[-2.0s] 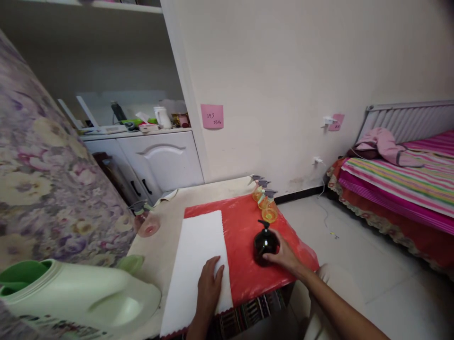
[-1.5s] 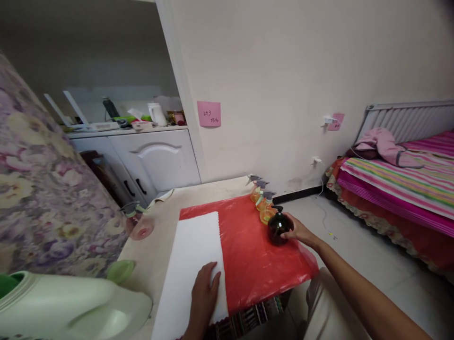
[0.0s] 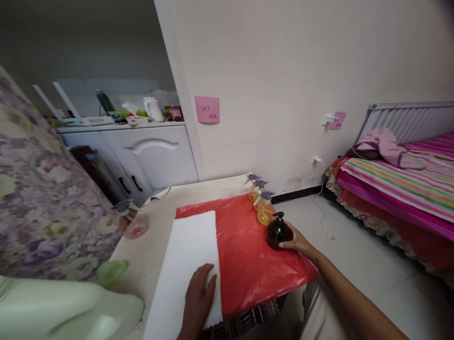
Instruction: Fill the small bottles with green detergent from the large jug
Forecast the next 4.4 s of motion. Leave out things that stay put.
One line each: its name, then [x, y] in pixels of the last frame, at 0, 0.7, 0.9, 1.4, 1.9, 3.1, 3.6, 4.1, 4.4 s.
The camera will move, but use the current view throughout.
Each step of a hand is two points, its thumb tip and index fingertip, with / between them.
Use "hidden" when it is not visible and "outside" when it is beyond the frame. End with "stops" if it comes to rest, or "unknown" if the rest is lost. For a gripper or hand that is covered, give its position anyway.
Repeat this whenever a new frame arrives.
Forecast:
dark green pump bottle: [279, 233] [297, 237] [308, 240] [306, 229] [277, 230] [277, 232] [279, 234] stops
left hand: [213, 275]/[213, 266] [213, 275]/[214, 267] [214, 276]/[214, 267] [214, 276]/[214, 267] [214, 276]/[214, 268] [214, 277]/[214, 269] [213, 280]/[215, 271] [205, 294]/[209, 279] [189, 321]/[193, 303]
right hand: [281, 245]/[278, 221] [300, 248]/[296, 225] [309, 251]/[306, 229] [309, 242]/[305, 219] [278, 241]/[277, 218] [278, 243]/[277, 219] [280, 247]/[281, 220] [285, 290]/[282, 276] [231, 316]/[227, 302]

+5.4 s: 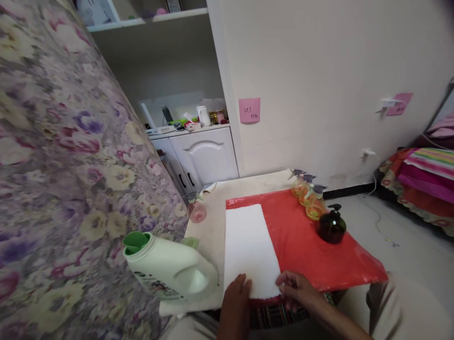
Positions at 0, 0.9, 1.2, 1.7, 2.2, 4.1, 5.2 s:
clear pink round bottle: [197, 212] [197, 212] [197, 212] [197, 212] [197, 212] [206, 215] [298, 291]
grey and green spray head with tube: [192, 197] [192, 197] [192, 197] [192, 197] [192, 197] [203, 195] [291, 254]
left hand: [241, 300]/[250, 282] [258, 256]/[253, 241] stops
right hand: [277, 287]/[278, 286] [277, 298]/[268, 290] [283, 299]/[272, 289] [294, 300]/[282, 289] [281, 295]/[273, 290] [203, 219]/[207, 205] [314, 331]/[281, 265]

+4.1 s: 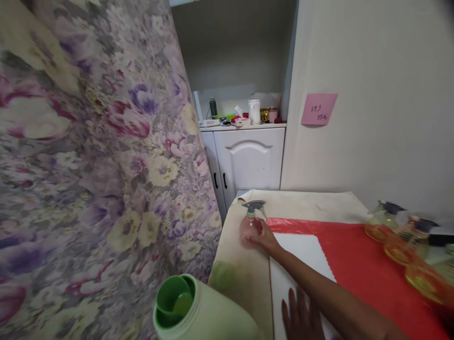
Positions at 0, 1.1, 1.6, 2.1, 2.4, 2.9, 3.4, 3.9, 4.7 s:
clear pink round bottle: [250, 231] hidden outside hidden hidden hidden hidden hidden outside
grey and green spray head with tube: [253, 207] hidden hidden hidden hidden hidden hidden hidden outside

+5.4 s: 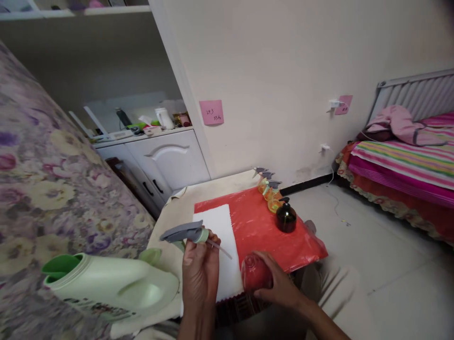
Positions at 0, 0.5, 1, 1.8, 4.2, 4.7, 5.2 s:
clear pink round bottle: [256, 274] [249, 240] [248, 242] stops
grey and green spray head with tube: [187, 234] [202, 235] [205, 239] [221, 229] hidden [219, 231] [219, 231]
large pale green detergent jug: [113, 288] [113, 288] [113, 288] [113, 288] [208, 256] [290, 242] [301, 241]
left hand: [204, 241]/[200, 230] [215, 239]/[211, 242] [215, 242]/[214, 245] [226, 231]/[224, 240] [212, 267]/[213, 264] [209, 270]/[214, 264] [208, 271]/[213, 264]
right hand: [257, 295]/[255, 253] [249, 250]/[251, 224] [250, 252]/[256, 226] [261, 268]/[256, 256] [217, 269]/[223, 246] [290, 241]/[294, 233] [296, 233]/[291, 217]

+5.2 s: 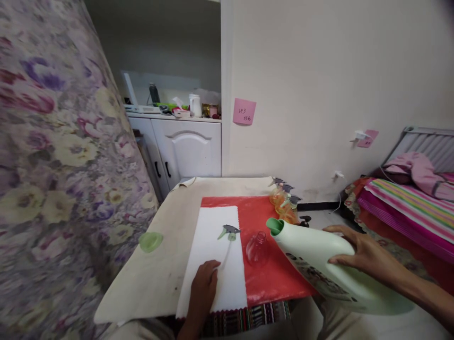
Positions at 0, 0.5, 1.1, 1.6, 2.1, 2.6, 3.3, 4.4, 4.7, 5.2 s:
large pale green detergent jug: [333, 266] [335, 262] [333, 260] [333, 260] [333, 258] [333, 257] [333, 254] stops
left hand: [215, 271]/[219, 265] [215, 272]/[220, 265] [216, 271]/[220, 266] [222, 260]/[224, 254] [266, 240]/[265, 227] [265, 237]/[268, 230] stops
right hand: [331, 256]/[323, 237] [328, 251]/[314, 227] [323, 249]/[308, 228] [323, 248]/[308, 225] [321, 249]/[307, 224] [322, 247]/[306, 224] [321, 244]/[305, 222] stops

